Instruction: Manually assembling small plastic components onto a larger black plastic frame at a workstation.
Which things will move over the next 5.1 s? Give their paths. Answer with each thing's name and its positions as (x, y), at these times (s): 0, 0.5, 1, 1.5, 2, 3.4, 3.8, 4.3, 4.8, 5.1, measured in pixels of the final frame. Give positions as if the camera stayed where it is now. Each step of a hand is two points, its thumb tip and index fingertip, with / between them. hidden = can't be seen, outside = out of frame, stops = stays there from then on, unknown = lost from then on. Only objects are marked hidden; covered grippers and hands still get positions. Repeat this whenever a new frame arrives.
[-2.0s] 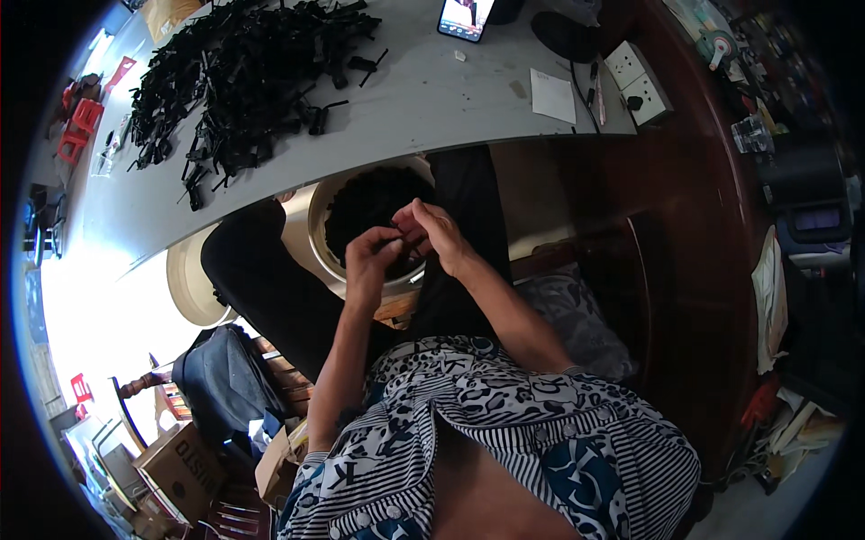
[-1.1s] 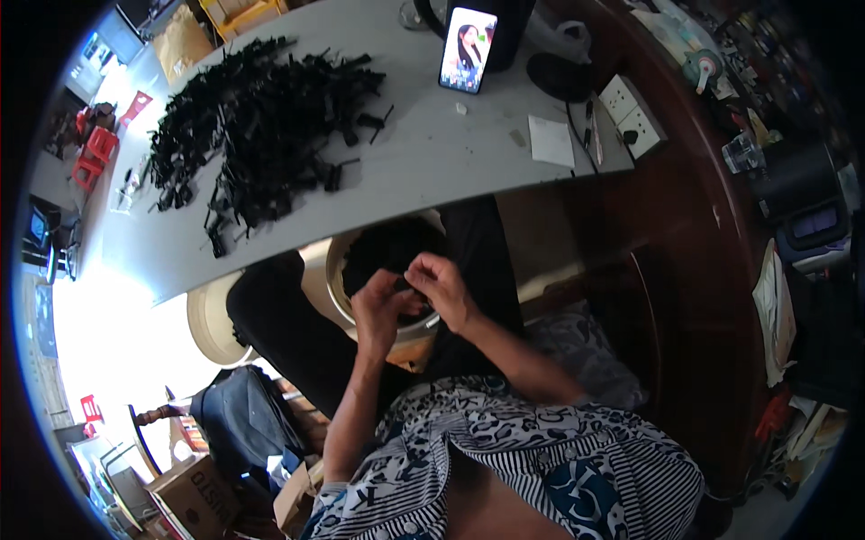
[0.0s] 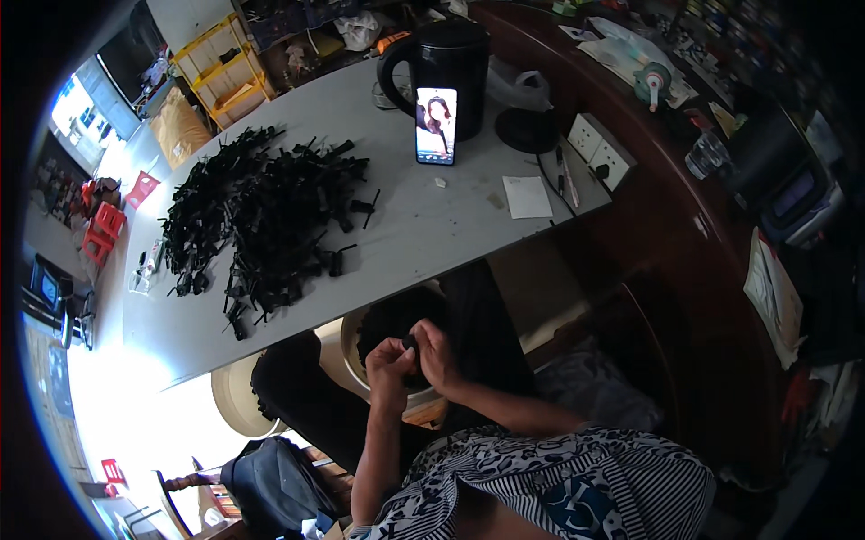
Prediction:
small black plastic part with stem: (335, 263) (335, 263) (335, 263) (326, 263) (358, 275) (401, 317) (406, 330) stops
left hand: (413, 353)/(408, 350) (397, 349)/(400, 358) (392, 341)/(393, 342) (350, 278)/(341, 261) (359, 290)/(352, 273) (395, 327)/(396, 312) (402, 338)/(402, 323) (406, 339)/(405, 326) (401, 333)/(397, 328) (404, 335)/(397, 324)
right hand: (416, 325)/(415, 337) (406, 364)/(410, 353) (407, 348)/(411, 338) (343, 223)/(339, 195) (410, 231)/(407, 209) (408, 311)/(407, 313) (406, 316)/(406, 326) (407, 315)/(409, 325) (407, 315)/(407, 323) (417, 320)/(415, 327)

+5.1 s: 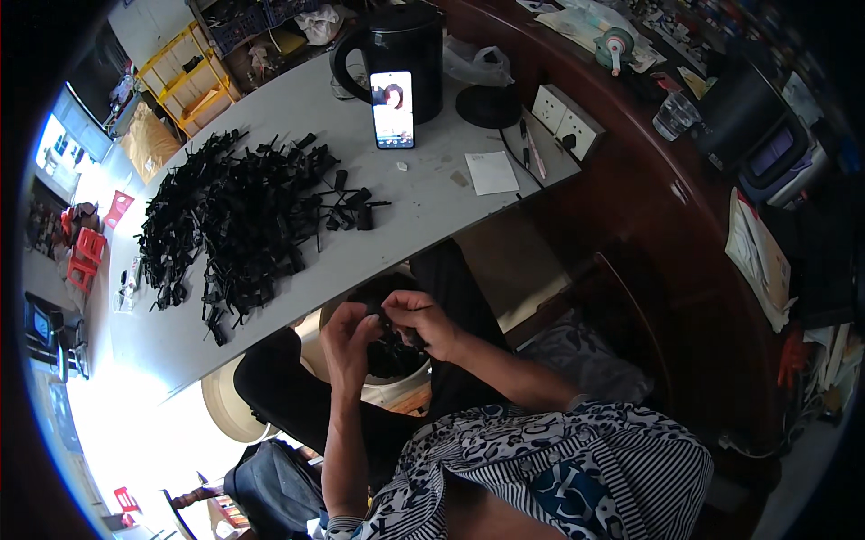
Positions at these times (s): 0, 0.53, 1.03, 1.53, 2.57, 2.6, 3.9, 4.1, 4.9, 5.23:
small black plastic part with stem: (376, 312) (380, 318) (382, 340) (380, 342) hidden hidden hidden hidden hidden hidden
small black plastic part: hidden hidden hidden hidden hidden hidden (397, 317) (384, 325) (385, 330) (385, 334)
left hand: (375, 323)/(368, 313) (385, 338)/(376, 319) (378, 346)/(375, 345) (369, 330)/(371, 341) (398, 347)/(394, 326) (400, 349)/(396, 328) (373, 325)/(384, 322) (368, 325)/(379, 323) (391, 338)/(388, 329) (388, 339)/(383, 334)
right hand: (387, 307)/(386, 313) (389, 316)/(388, 327) (383, 347)/(382, 330) (381, 348)/(382, 336) (387, 307)/(378, 329) (390, 304)/(379, 328) (406, 310)/(404, 306) (401, 326)/(398, 317) (385, 327)/(398, 330) (380, 320)/(393, 332)

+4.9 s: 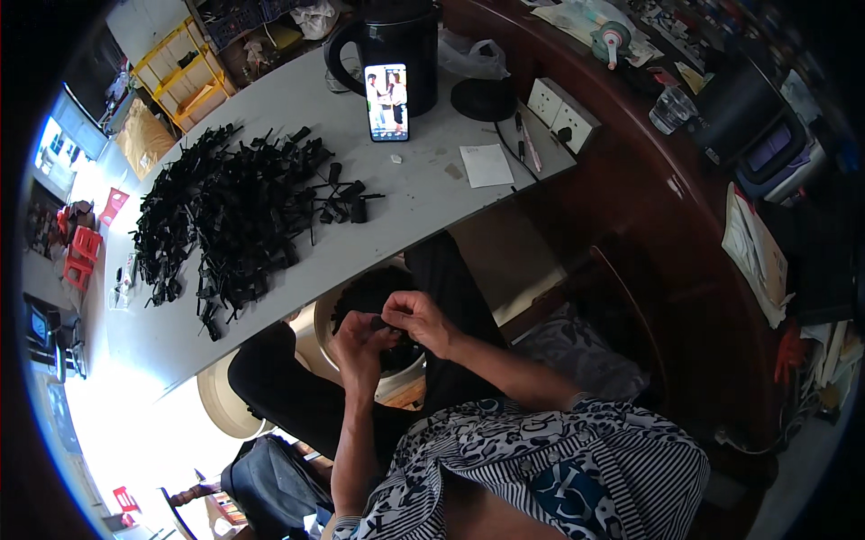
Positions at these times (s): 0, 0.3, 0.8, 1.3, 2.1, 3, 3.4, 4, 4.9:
left hand: (387, 330)/(383, 322) (383, 332)/(378, 327) (387, 329)/(380, 319) (373, 328)/(369, 331) (362, 319)/(357, 315) (375, 327)/(375, 327) (383, 330)/(381, 325) (375, 333)/(376, 332) (376, 322)/(380, 325)
right hand: (380, 320)/(393, 323) (375, 313)/(388, 325) (387, 304)/(392, 319) (378, 328)/(376, 316) (373, 313)/(380, 307) (386, 318)/(386, 322) (382, 317)/(393, 323) (376, 309)/(385, 321) (383, 305)/(380, 309)

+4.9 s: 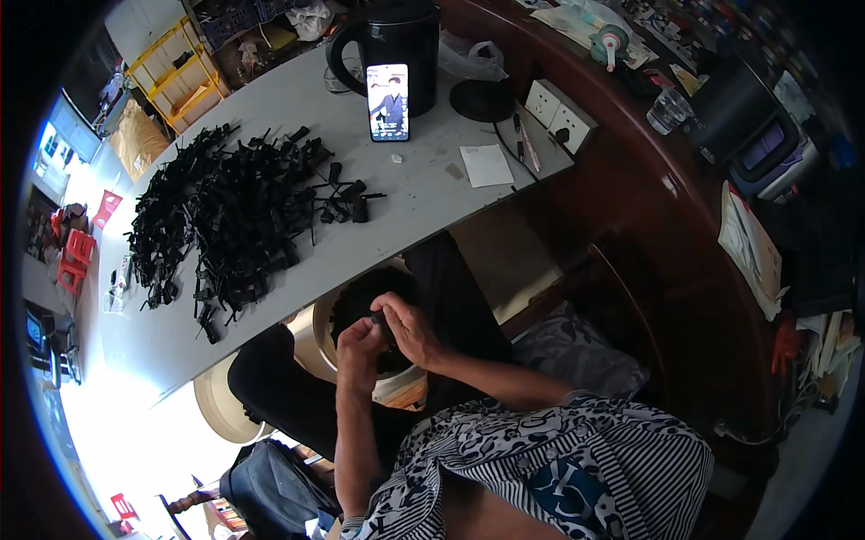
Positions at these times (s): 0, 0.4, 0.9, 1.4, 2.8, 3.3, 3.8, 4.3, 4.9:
small black plastic part with stem: hidden hidden hidden hidden (342, 255) (346, 279) (353, 287) (377, 310) (379, 306)
small black plastic part with stem: hidden hidden hidden hidden hidden (370, 271) (410, 255) (409, 283) hidden
left hand: (377, 324)/(381, 326) (376, 330)/(379, 322) (365, 329)/(371, 331) (361, 322)/(360, 334) (350, 263)/(357, 254) (335, 279)/(344, 268) (347, 292)/(354, 276) (366, 307)/(368, 297) (374, 314)/(374, 300)
right hand: (384, 307)/(380, 311) (380, 312)/(376, 313) (377, 338)/(379, 325) (372, 341)/(377, 329) (353, 261)/(349, 235) (367, 275)/(365, 237) (393, 259)/(386, 248) (384, 292)/(390, 292) (389, 313)/(397, 302)

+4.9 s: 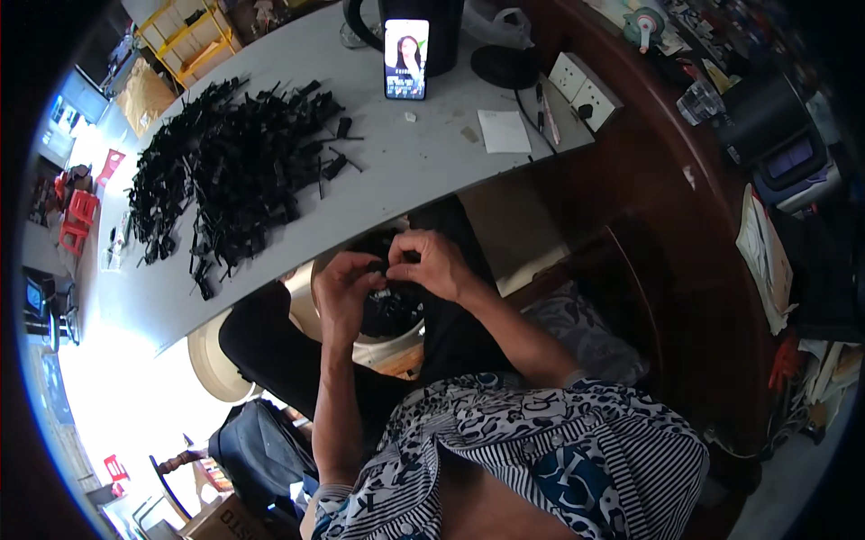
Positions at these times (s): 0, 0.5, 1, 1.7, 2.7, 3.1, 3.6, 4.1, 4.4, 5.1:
small black plastic part with stem: hidden hidden hidden hidden hidden (392, 263) (377, 276) (372, 272) (387, 275) (398, 288)
left hand: (374, 276)/(375, 261) (374, 272)/(375, 266) (379, 272)/(379, 269) (382, 290)/(377, 274) (366, 273)/(365, 283) (369, 280)/(367, 269) (359, 274)/(365, 267) (363, 269)/(365, 254) (385, 285)/(379, 266) (387, 286)/(389, 280)
right hand: (390, 276)/(399, 265) (385, 285)/(397, 273) (390, 282)/(393, 271) (386, 283)/(390, 286) (375, 289)/(382, 279) (385, 264)/(379, 250) (382, 291)/(376, 265) (384, 282)/(386, 269) (388, 254)/(388, 262) (406, 270)/(408, 273)

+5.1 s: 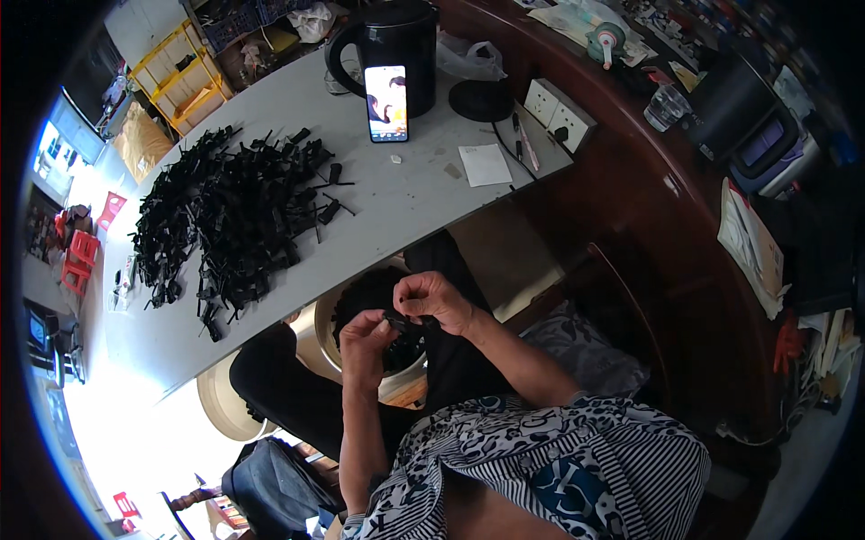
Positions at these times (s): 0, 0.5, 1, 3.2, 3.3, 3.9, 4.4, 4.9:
small black plastic part with stem: (397, 321) (385, 315) (385, 318) (377, 322) (374, 321) hidden hidden hidden
small black plastic part: hidden hidden hidden hidden hidden (409, 325) (363, 315) (383, 317)
left hand: (387, 321)/(388, 314) (383, 322)/(379, 319) (379, 322)/(376, 320) (363, 310)/(366, 325) (359, 311)/(363, 323) (406, 337)/(404, 320) (378, 316)/(369, 306) (391, 325)/(383, 313)
right hand: (403, 304)/(405, 307) (390, 312)/(395, 316) (379, 303)/(386, 311) (374, 327)/(380, 314) (372, 324)/(378, 309) (391, 280)/(381, 301) (384, 308)/(376, 314) (383, 320)/(396, 309)

